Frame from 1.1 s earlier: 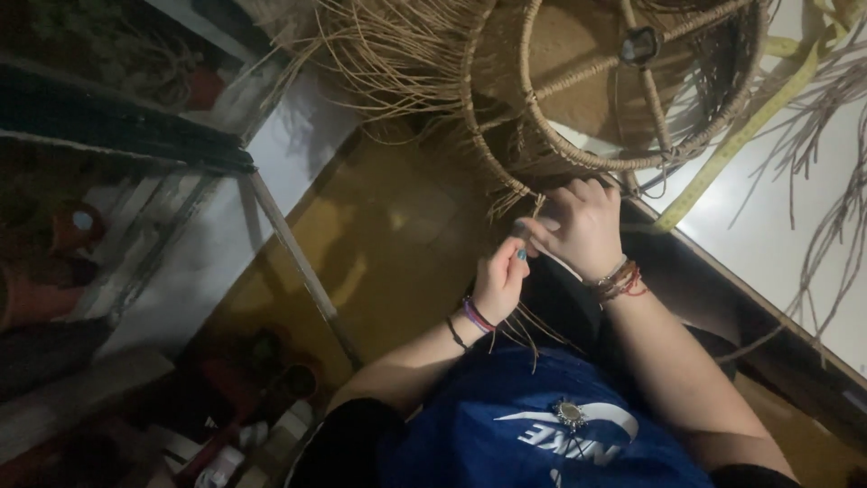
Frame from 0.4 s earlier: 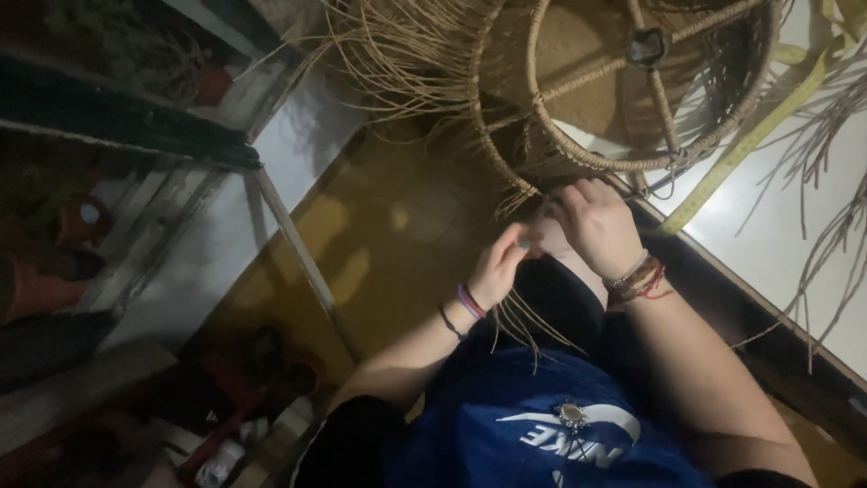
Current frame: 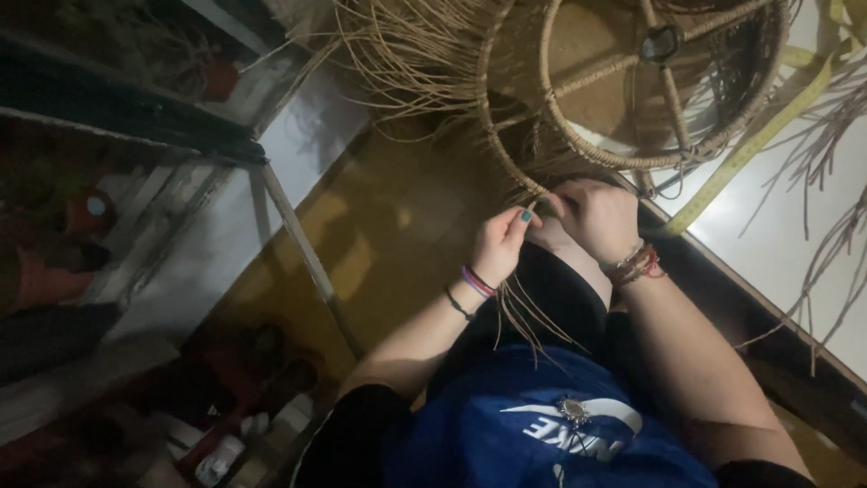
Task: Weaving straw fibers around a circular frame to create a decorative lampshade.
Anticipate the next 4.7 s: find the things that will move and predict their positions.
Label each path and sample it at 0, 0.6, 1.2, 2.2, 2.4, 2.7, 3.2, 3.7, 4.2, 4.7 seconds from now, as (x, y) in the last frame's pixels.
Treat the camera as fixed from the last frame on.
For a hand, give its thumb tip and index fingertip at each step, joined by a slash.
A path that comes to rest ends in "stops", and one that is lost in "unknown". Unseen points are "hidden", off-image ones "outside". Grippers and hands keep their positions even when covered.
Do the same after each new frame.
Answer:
tan straw fiber strand: (511, 282) (513, 267) (517, 240) stops
tan straw fiber strand: hidden hidden outside outside outside (845, 301) (784, 423) (780, 393) (801, 363) (735, 384)
left hand: (527, 214)/(539, 224) (509, 220)/(509, 216) (845, 332)/outside outside outside (700, 237)/(714, 245) (773, 271)/(781, 271) (847, 282)/outside (861, 302)/outside (772, 201)/(803, 229)
right hand: (548, 198)/(560, 200) (592, 229)/(576, 208) (858, 361)/(853, 346) outside outside outside outside (861, 353)/(820, 342) (797, 360)/(762, 376) (866, 388)/(823, 367)

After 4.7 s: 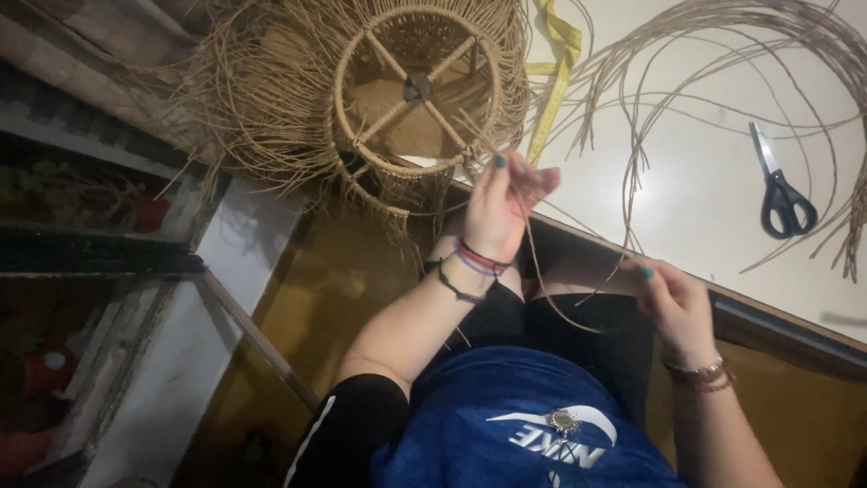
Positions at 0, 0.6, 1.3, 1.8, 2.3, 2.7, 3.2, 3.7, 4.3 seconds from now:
tan straw fiber strand: (553, 302) (576, 270) (504, 313) (437, 282) (449, 291) (453, 289) (465, 285) (449, 252) (448, 286)
left hand: (501, 158)/(523, 170) (522, 179)/(537, 193) (500, 316)/(509, 309) (431, 251)/(443, 257) (423, 228)/(420, 198) (445, 227)/(452, 233) (448, 227)/(451, 220) stops
right hand: (647, 272)/(625, 270) (626, 318)/(627, 317) (507, 316)/(519, 319) (462, 265)/(448, 265) (432, 259)/(439, 281) (435, 244)/(434, 258) (441, 231)/(444, 225) (444, 234)/(440, 206) (447, 322)/(423, 317)

